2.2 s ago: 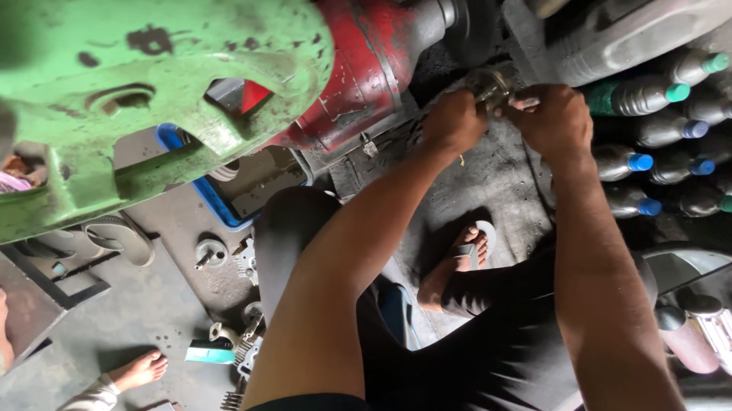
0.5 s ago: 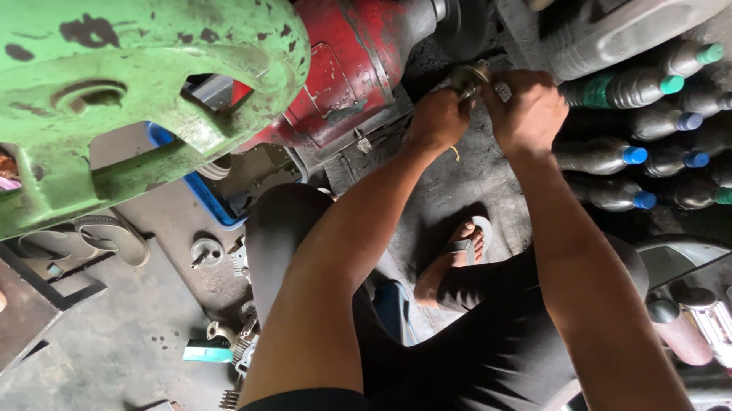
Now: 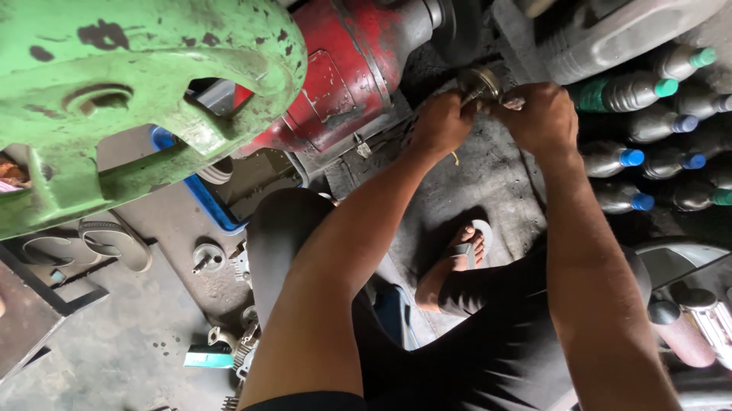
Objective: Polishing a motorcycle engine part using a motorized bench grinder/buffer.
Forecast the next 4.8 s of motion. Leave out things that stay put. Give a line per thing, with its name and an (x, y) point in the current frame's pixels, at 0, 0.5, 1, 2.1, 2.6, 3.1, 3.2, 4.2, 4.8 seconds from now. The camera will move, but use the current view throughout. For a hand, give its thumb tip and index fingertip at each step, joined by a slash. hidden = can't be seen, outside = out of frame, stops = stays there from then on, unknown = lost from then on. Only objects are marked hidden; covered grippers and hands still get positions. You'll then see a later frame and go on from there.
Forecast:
metal crankshaft half (disc with shaft): (482, 88) (475, 86) (480, 87) (480, 90) (484, 90) (485, 80) (483, 80) (479, 87) (510, 86)
left hand: (478, 103)/(466, 104) (481, 103)/(467, 109) (479, 101)/(466, 105) (478, 103)/(464, 107) (479, 100)/(467, 110) (481, 92)/(467, 105) (482, 97)/(467, 109) (477, 99)/(465, 118) (512, 89)/(520, 111)
right hand: (482, 108)/(505, 95) (481, 78)/(492, 71) (494, 107)/(504, 96) (501, 90)/(507, 82) (490, 112)/(508, 99) (497, 79)/(509, 73) (494, 73)/(506, 72) (483, 85)/(499, 73) (521, 89)/(519, 81)

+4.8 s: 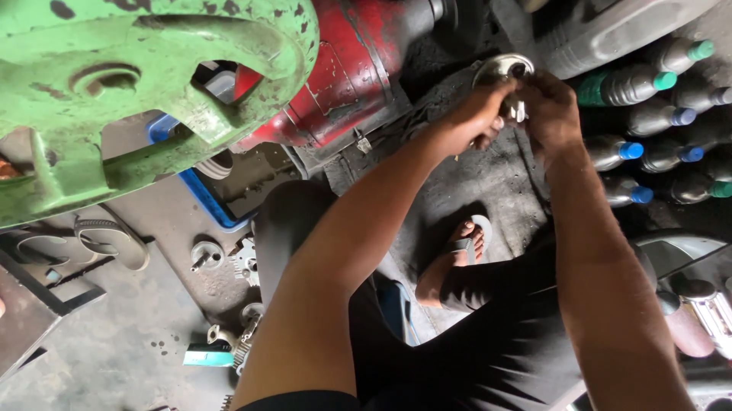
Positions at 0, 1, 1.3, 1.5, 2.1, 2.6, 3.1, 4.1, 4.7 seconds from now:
metal crankshaft half (disc with shaft): (507, 80) (484, 76) (480, 89) (488, 70) (472, 74) (463, 71) (464, 95) (474, 91) (469, 82)
left hand: (508, 83)/(516, 105) (473, 90)/(478, 87) (464, 100)/(466, 86) (476, 86)/(479, 78) (459, 90)/(461, 86) (450, 86)/(453, 84) (457, 104)/(449, 90) (453, 102)/(466, 97) (463, 100)/(464, 99)
right hand: (518, 83)/(516, 75) (488, 84)/(483, 81) (492, 84)/(493, 71) (489, 87)/(496, 68) (474, 82)/(477, 63) (469, 84)/(467, 60) (478, 102)/(472, 83) (486, 98)/(483, 73) (473, 92)/(469, 80)

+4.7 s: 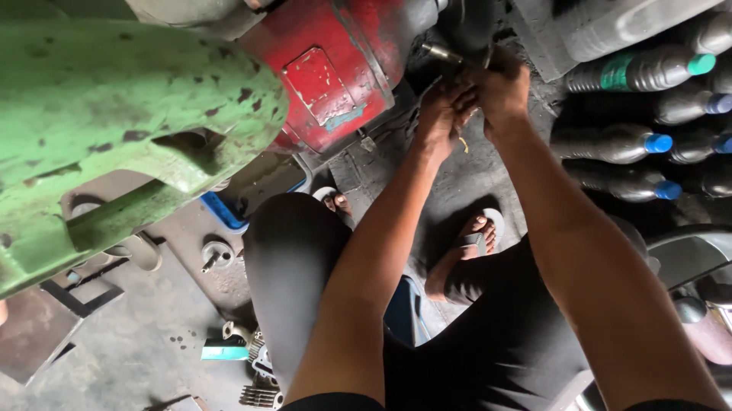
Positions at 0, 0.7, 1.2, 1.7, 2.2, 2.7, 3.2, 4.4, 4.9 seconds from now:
metal crankshaft half (disc with shaft): (469, 62) (478, 60) (499, 47) (465, 58) (495, 63) (489, 53) (485, 64) (482, 62) (498, 57)
left hand: (463, 81)/(465, 79) (467, 77)/(477, 74) (480, 69)/(487, 61) (455, 77)/(467, 80) (475, 76)/(486, 77) (476, 79)/(490, 90) (475, 91)/(483, 90) (472, 82)/(473, 80) (483, 76)/(492, 77)
right hand: (472, 72)/(468, 59) (481, 85)/(480, 54) (484, 77)/(491, 57) (468, 80)/(463, 63) (490, 76)/(490, 63) (484, 77)/(487, 67) (485, 78)/(483, 69) (487, 73)/(486, 51) (497, 78)/(503, 53)

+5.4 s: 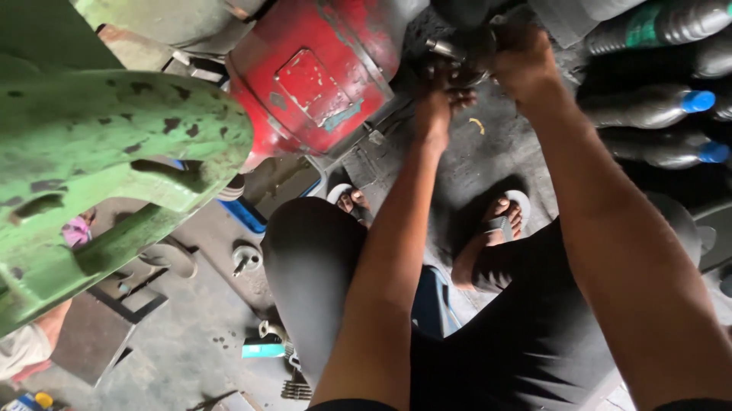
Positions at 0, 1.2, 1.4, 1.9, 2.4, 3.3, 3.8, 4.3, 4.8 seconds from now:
metal crankshaft half (disc with shaft): (471, 54) (487, 43) (490, 51) (483, 52) (502, 38) (497, 42) (492, 36) (496, 49) (478, 62)
left hand: (442, 68)/(459, 69) (485, 73)/(500, 67) (465, 70)/(480, 69) (475, 73)/(481, 75) (493, 59)/(500, 58) (491, 66)/(506, 69) (486, 57)/(500, 57) (485, 59)/(494, 53) (466, 79)/(477, 71)
right hand: (476, 60)/(475, 37) (493, 54)/(501, 37) (495, 59)/(499, 43) (498, 57)/(506, 42) (520, 54)/(525, 20) (509, 57)/(512, 29) (508, 46)/(512, 25) (535, 53)/(534, 51) (485, 68)/(486, 33)

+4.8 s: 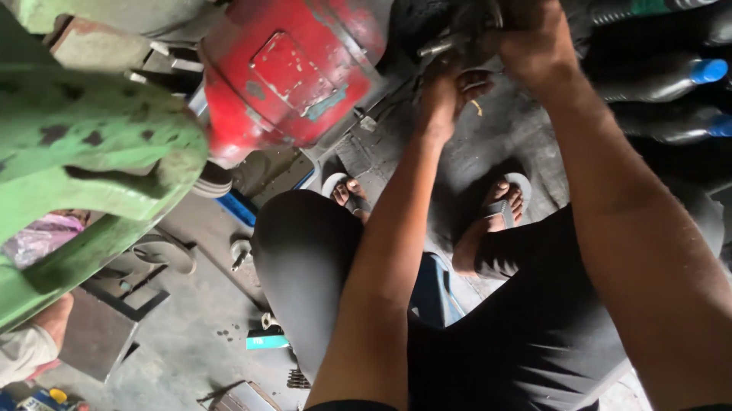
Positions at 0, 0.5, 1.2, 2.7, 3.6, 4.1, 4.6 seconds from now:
metal crankshaft half (disc with shaft): (471, 34) (493, 18) (482, 30) (470, 34) (478, 27) (477, 22) (472, 59)
left hand: (459, 54)/(471, 45) (490, 46)/(498, 39) (476, 55)/(481, 57) (464, 53)/(479, 56) (463, 40)/(472, 30) (475, 48)/(490, 45) (447, 40)/(471, 45)
right hand: (478, 40)/(478, 1) (508, 26)/(518, 9) (494, 35)/(500, 21) (479, 17)/(490, 5) (504, 6)/(508, 15) (497, 31)/(499, 12) (480, 56)/(468, 63)

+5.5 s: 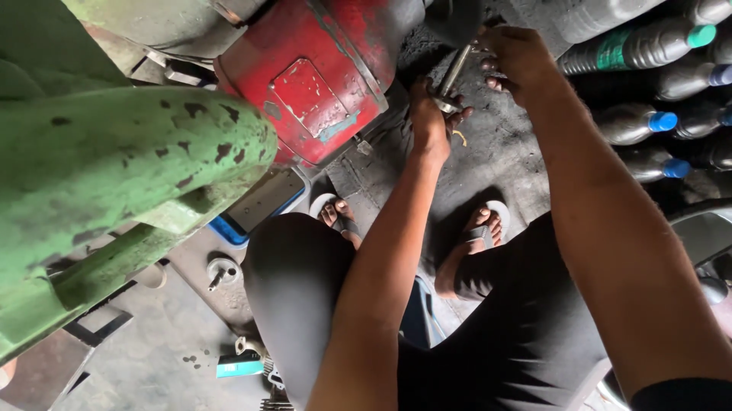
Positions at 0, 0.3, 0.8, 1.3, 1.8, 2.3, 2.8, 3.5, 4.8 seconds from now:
metal crankshaft half (disc with shaft): (451, 85) (450, 80) (464, 66) (434, 83) (461, 58) (433, 78) (468, 54) (443, 75) (459, 62)
left hand: (420, 79)/(443, 85) (423, 74)/(442, 72) (421, 63)/(460, 60) (401, 80)/(430, 81) (412, 56)/(468, 53) (401, 74)/(430, 72) (417, 48)/(477, 39) (403, 58)/(448, 62) (411, 49)/(472, 46)
right hand: (480, 34)/(479, 38) (482, 29)/(482, 34) (497, 15)/(496, 11) (469, 35)/(461, 31) (494, 1)/outside (464, 26)/(461, 32) outside (477, 40)/(469, 35) outside

